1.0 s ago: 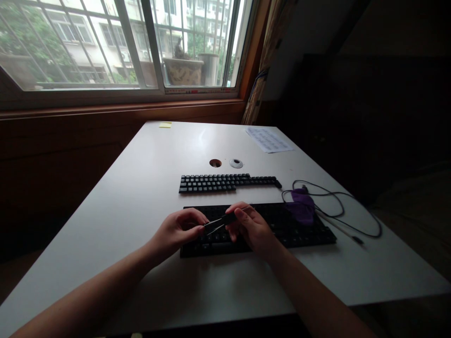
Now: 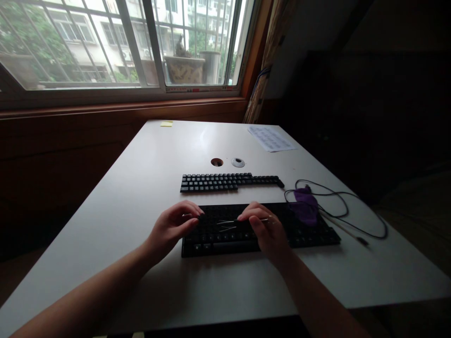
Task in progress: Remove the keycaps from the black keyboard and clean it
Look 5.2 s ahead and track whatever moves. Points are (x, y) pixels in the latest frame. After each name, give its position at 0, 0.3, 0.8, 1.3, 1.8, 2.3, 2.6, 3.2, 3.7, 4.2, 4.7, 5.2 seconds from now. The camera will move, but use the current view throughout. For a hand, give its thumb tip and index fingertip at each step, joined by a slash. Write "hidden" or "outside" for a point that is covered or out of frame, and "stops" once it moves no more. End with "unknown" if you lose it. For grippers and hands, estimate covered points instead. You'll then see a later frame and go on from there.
wire keycap puller: (244, 223) (241, 234) (239, 246) (265, 225) (265, 223) (264, 222) hidden hidden hidden hidden (249, 243) (249, 240)
purple cleaning cloth: (305, 206) (305, 206) (305, 206) (305, 206) (303, 196) (262, 216) (253, 215) stops
small black keycap: (199, 220) (208, 228) (213, 233) (205, 224) (207, 224) (209, 226) (212, 230) (212, 231) (214, 233) (213, 232) (214, 232) (212, 226)
left hand: (198, 219)/(198, 219) (206, 232)/(206, 230) (209, 238)/(210, 235) (205, 228)/(205, 228) (207, 228)/(208, 227) (207, 229)/(208, 228) (208, 232)/(209, 231) (209, 235)/(210, 233) (209, 234)/(210, 234) (210, 234)/(211, 234) (211, 235)/(212, 234) (211, 228)/(210, 227)
right hand: (250, 219)/(240, 222) (235, 234)/(224, 228) (221, 239)/(217, 233) (250, 217)/(245, 213) (299, 208)/(295, 205) (256, 220)/(253, 218) (226, 232)/(221, 227) (221, 239)/(213, 229) (225, 243)/(217, 238) (223, 240)/(215, 230) (225, 242)/(217, 236) (225, 241)/(215, 232)

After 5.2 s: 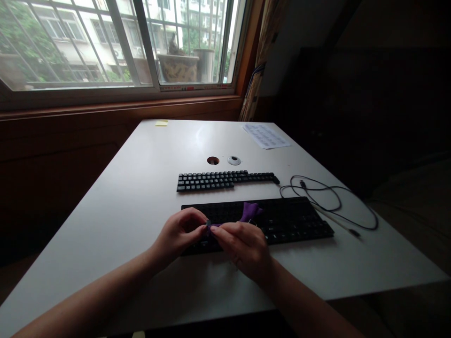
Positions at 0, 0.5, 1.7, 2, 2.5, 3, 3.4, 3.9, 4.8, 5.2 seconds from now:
wire keycap puller: (245, 237) hidden (248, 250) (239, 250) (242, 251) (329, 198) (304, 204) (235, 235) (230, 242) (230, 244)
purple cleaning cloth: (249, 212) (248, 212) (246, 212) (247, 213) (247, 214) (292, 203) (286, 202) (301, 198) stops
small black keycap: (208, 224) (207, 223) (211, 233) (211, 233) (212, 233) (211, 228) (209, 224) (209, 226) stops
left hand: (207, 226)/(206, 225) (206, 224)/(206, 223) (206, 235)/(210, 236) (206, 237)/(211, 237) (205, 237)/(211, 237) (205, 233)/(210, 235) (204, 229)/(207, 230) stops
right hand: (221, 238)/(211, 230) (224, 237)/(216, 229) (229, 234)/(223, 226) (221, 240)/(215, 231) (223, 244)/(217, 238) (316, 185)/(320, 180) (285, 194)/(282, 186) (217, 232)/(211, 223) (217, 233)/(212, 226) (215, 234)/(211, 227)

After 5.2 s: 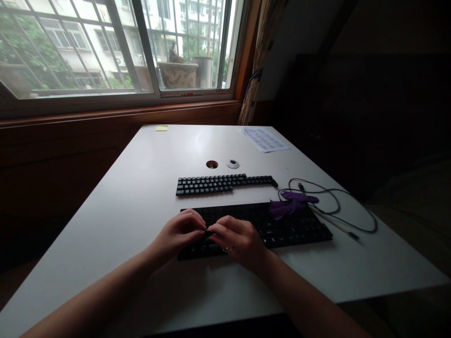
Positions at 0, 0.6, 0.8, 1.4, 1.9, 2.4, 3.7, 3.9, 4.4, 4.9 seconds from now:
wire keycap puller: (228, 248) (224, 248) (222, 249) (221, 250) (221, 251) (220, 250) (244, 195) (244, 195) (250, 201) (248, 200)
small black keycap: (207, 232) (206, 231) (205, 232) (205, 233) (203, 236) (203, 235) (239, 193) stops
left hand: (205, 231)/(204, 231) (204, 232)/(203, 228) (204, 232)/(203, 229) (203, 232)/(202, 230) (202, 236)/(202, 230) (202, 235)/(201, 228) (182, 213)/(186, 213) stops
right hand: (213, 238)/(210, 230) (212, 236)/(208, 228) (212, 237)/(208, 229) (211, 239)/(207, 231) (210, 240)/(205, 233) (209, 239)/(204, 232) (241, 195)/(239, 193) (242, 196)/(239, 192) (249, 199)/(240, 196) (246, 199)/(239, 193)

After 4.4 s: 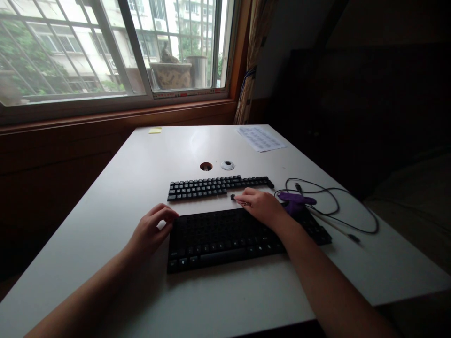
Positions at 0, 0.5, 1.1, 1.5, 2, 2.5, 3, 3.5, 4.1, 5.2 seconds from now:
wire keycap puller: (245, 204) (242, 203) (241, 201) (240, 200) (240, 200) (240, 199) (240, 198) (243, 198) (279, 201) (281, 218)
right hand: (243, 202)/(235, 199) (241, 202)/(233, 196) (239, 199)/(231, 191) (239, 198)/(231, 191) (239, 199)/(230, 190) (238, 198)/(230, 190) (239, 199)/(230, 189) (241, 196)/(234, 187) (276, 193)/(269, 201) (276, 212)/(272, 219)

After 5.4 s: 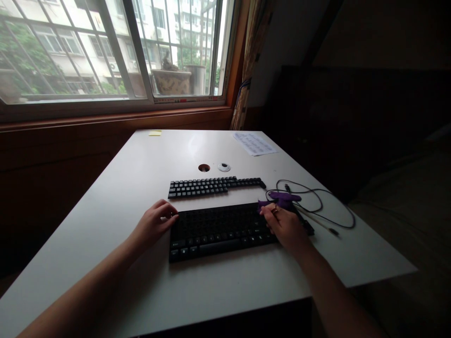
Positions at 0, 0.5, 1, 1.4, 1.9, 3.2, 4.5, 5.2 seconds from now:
wire keycap puller: (271, 213) (271, 215) (270, 214) (270, 215) (274, 215) (205, 222) (215, 241) (213, 243)
long black keycap: (259, 229) (259, 229) (259, 229) (258, 226) (261, 223) (189, 227) (196, 229) (195, 229)
left hand: (176, 216)/(177, 217) (177, 216)/(177, 217) (177, 215)/(177, 218) (177, 216)/(176, 218) (177, 216)/(176, 217) (191, 235)/(192, 229) (193, 236)/(197, 228) (190, 233)/(193, 229)
right hand: (264, 209)/(262, 216) (273, 205)/(268, 213) (265, 209)/(263, 216) (267, 206)/(264, 215) (273, 205)/(269, 214) (209, 212)/(203, 216) (202, 234)/(195, 225) (201, 233)/(197, 227)

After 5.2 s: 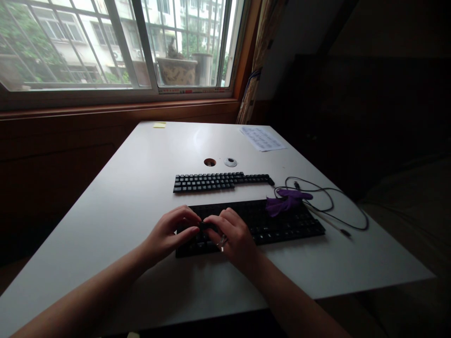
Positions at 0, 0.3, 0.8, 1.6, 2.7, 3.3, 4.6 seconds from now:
wire keycap puller: (222, 240) (217, 243) (216, 245) (228, 243) (227, 243) (227, 244) (227, 250)

